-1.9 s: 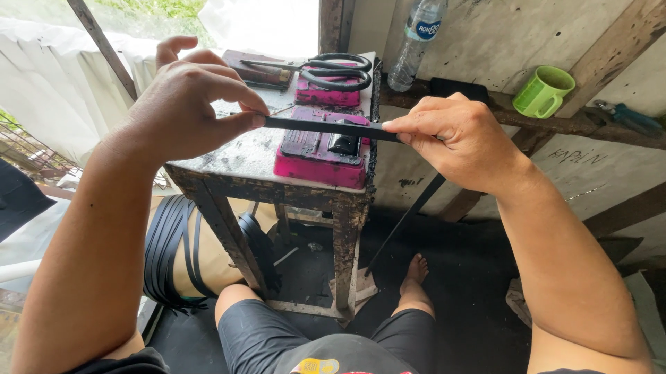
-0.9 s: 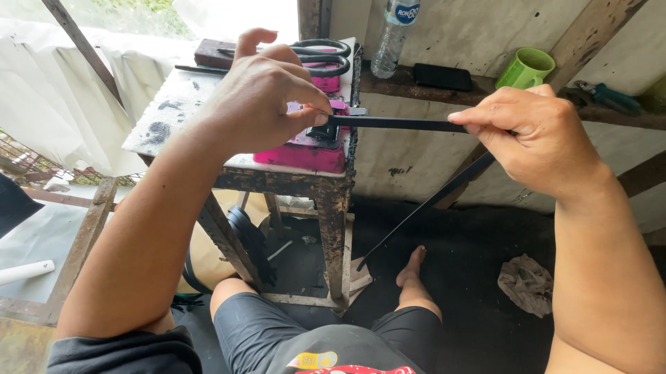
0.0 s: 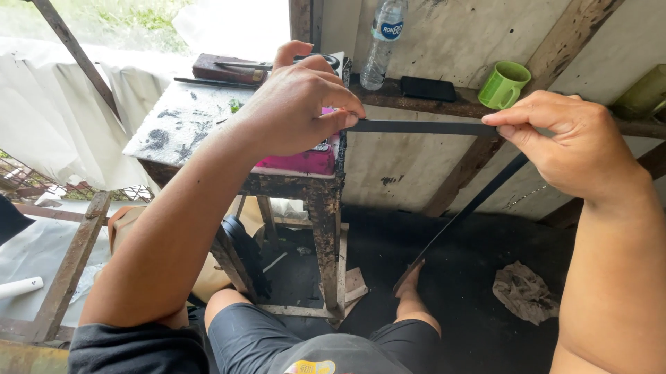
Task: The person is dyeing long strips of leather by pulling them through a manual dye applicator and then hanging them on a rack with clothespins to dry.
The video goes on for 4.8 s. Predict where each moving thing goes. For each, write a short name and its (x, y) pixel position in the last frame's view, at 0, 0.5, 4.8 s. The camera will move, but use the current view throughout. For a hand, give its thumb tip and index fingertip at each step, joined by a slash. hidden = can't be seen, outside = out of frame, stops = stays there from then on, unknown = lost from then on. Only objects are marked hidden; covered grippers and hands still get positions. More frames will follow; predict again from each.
long black leather strip: (481, 129) (486, 112) outside
left hand: (356, 115)/(364, 121) (318, 104)/(311, 33) outside
right hand: (499, 127)/(489, 121) (508, 114)/(498, 106) outside

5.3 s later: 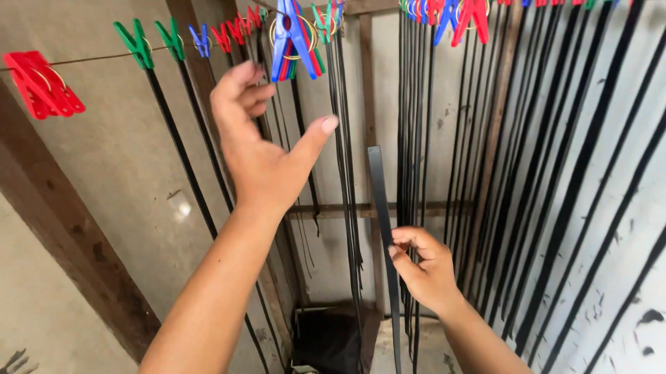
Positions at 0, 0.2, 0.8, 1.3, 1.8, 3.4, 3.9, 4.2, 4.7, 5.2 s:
long black leather strip: (390, 260) (385, 251) (376, 224) (379, 206) (389, 201) (383, 213) (363, 216) (354, 215) (353, 214) (347, 214)
green plastic clothespin: (311, 57) (311, 57) (305, 33) (307, 33) (308, 32) (314, 32) stops
left hand: (328, 123)/(250, 70) (344, 87)/(264, 44) (315, 65)/(273, 23) (291, 67)/(272, 8) (254, 39)/(281, 32) (270, 38)/(263, 26) (282, 29)/(300, 14) (288, 18)/(319, 10) (292, 21)/(321, 9) (298, 22)/(328, 8)
right hand: (394, 248)/(391, 237) (389, 239)/(385, 231) (380, 206)/(378, 199) (379, 181)/(378, 159) (388, 156)/(384, 129) (377, 154)/(369, 127) (356, 161)/(348, 130) (345, 162)/(338, 130) (339, 163)/(338, 131) (336, 171)/(335, 139)

